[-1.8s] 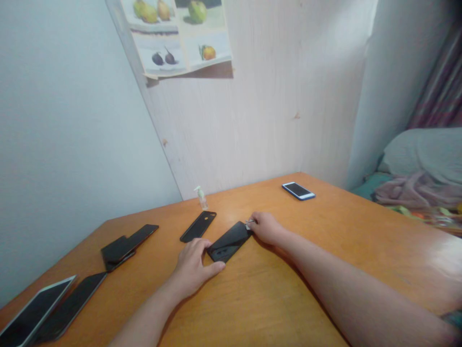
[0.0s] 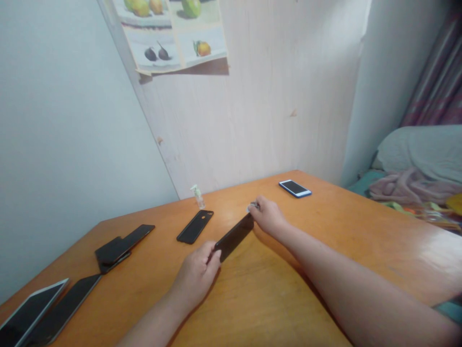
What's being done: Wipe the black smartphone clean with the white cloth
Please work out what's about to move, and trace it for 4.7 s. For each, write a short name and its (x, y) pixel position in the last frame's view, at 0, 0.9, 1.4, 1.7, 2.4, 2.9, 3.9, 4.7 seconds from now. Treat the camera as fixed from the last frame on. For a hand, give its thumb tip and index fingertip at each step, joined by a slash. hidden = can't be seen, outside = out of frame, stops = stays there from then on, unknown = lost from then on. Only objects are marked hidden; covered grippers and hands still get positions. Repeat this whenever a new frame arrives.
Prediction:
small white cloth: (252, 206) (229, 228) (241, 215) (233, 223) (249, 208) (235, 219) (251, 222) (252, 224)
right hand: (250, 207)/(254, 211) (230, 231)/(231, 236) (240, 218)/(242, 222) (233, 225)/(234, 230) (247, 209)/(249, 214) (235, 221)/(237, 226) (254, 223)/(251, 224) (254, 223)/(252, 225)

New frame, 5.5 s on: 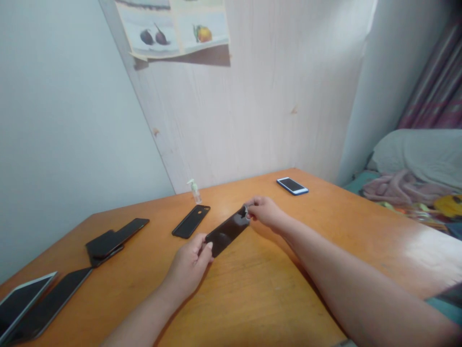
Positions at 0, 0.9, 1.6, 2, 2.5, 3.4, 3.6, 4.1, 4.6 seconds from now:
small white cloth: (248, 211) (250, 220) (249, 224) (253, 221) (255, 219) (248, 213) (246, 216) (244, 216) (230, 233)
left hand: (212, 246)/(213, 248) (211, 246)/(213, 248) (204, 238)/(207, 239) (211, 245)/(207, 228) (215, 252)/(219, 247) (213, 247)/(210, 257) (214, 247)/(209, 259) (214, 248)/(209, 259) (216, 248)/(213, 257)
right hand: (252, 216)/(246, 216) (253, 222)/(251, 223) (247, 223)/(249, 224) (246, 217)/(250, 218) (247, 212)/(252, 213) (245, 203)/(246, 203) (244, 207)/(242, 207) (244, 207)/(245, 213) (230, 222)/(231, 229)

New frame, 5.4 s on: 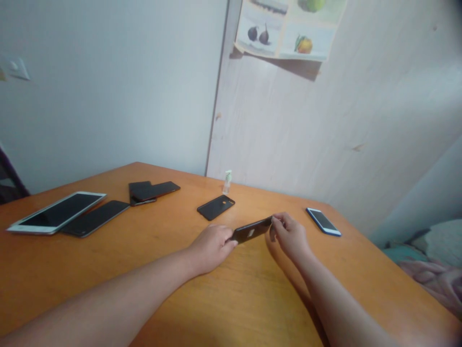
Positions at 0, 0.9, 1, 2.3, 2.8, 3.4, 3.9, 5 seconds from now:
black smartphone: (251, 230) (247, 232) (247, 231) (244, 229) (243, 227) (242, 225) (241, 223) (243, 229)
small white cloth: (273, 230) (263, 230) (259, 228) (260, 218) (255, 226) (237, 236) (237, 238) (249, 224)
left hand: (236, 243)/(229, 249) (236, 242)/(232, 248) (235, 242)/(232, 247) (236, 240)/(234, 243) (235, 238)/(232, 242) (234, 238)/(234, 241) (233, 236)/(233, 241) (236, 242)/(238, 243)
right hand: (275, 218)/(271, 220) (265, 222)/(267, 224) (261, 224)/(260, 226) (254, 234)/(252, 216) (252, 239)/(249, 218) (244, 254)/(234, 229) (245, 256)/(235, 231) (248, 243)/(245, 219)

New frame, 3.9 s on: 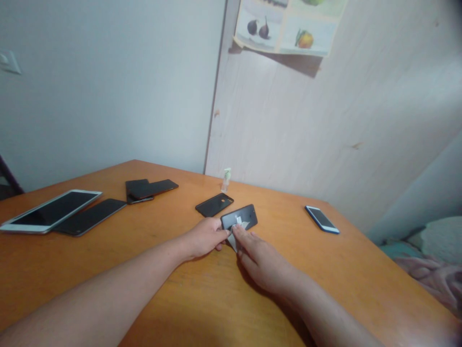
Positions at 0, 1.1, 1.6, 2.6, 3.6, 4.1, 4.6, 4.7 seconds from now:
small white cloth: (235, 236) (247, 222) (247, 222) (248, 230) (240, 237) (236, 233) (237, 228) (232, 222)
right hand: (243, 254)/(233, 229) (246, 241)/(243, 217) (246, 241)/(241, 219) (245, 245)/(245, 223) (248, 233)/(244, 236) (243, 237)/(244, 235) (242, 239)/(236, 236) (238, 242)/(229, 238)

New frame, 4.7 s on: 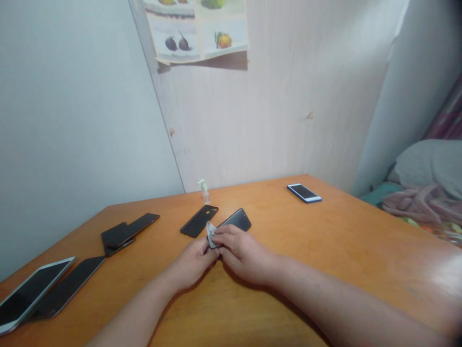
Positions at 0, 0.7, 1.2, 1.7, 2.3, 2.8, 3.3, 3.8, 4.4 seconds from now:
small white cloth: (212, 235) (234, 238) (229, 228) (215, 229) (220, 226) (233, 217) (239, 216) (237, 227) (236, 226)
right hand: (224, 252)/(213, 253) (235, 245)/(237, 251) (233, 241)/(229, 241) (220, 261)/(214, 231) (223, 252)/(219, 225) (226, 248)/(226, 221) (228, 247)/(233, 220) (227, 250)/(235, 225) (241, 230)/(238, 234)

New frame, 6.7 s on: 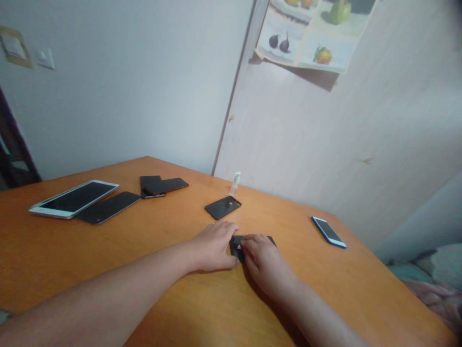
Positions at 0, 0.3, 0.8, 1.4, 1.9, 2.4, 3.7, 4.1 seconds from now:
small white cloth: (241, 247) (263, 238) (234, 236) (235, 242) (247, 248) (259, 254) hidden (256, 232)
left hand: (236, 261)/(240, 233) (238, 263)/(239, 232) (240, 261)/(239, 224) (239, 263)/(241, 224) (239, 264)/(240, 237) (240, 264)/(239, 244) (241, 264)/(242, 225) (242, 268)/(240, 220)
right hand: (247, 250)/(240, 252) (263, 244)/(260, 239) (237, 255)/(233, 234) (243, 261)/(234, 245) (254, 264)/(244, 250) (265, 262)/(254, 254) (246, 247)/(244, 237) (257, 241)/(256, 232)

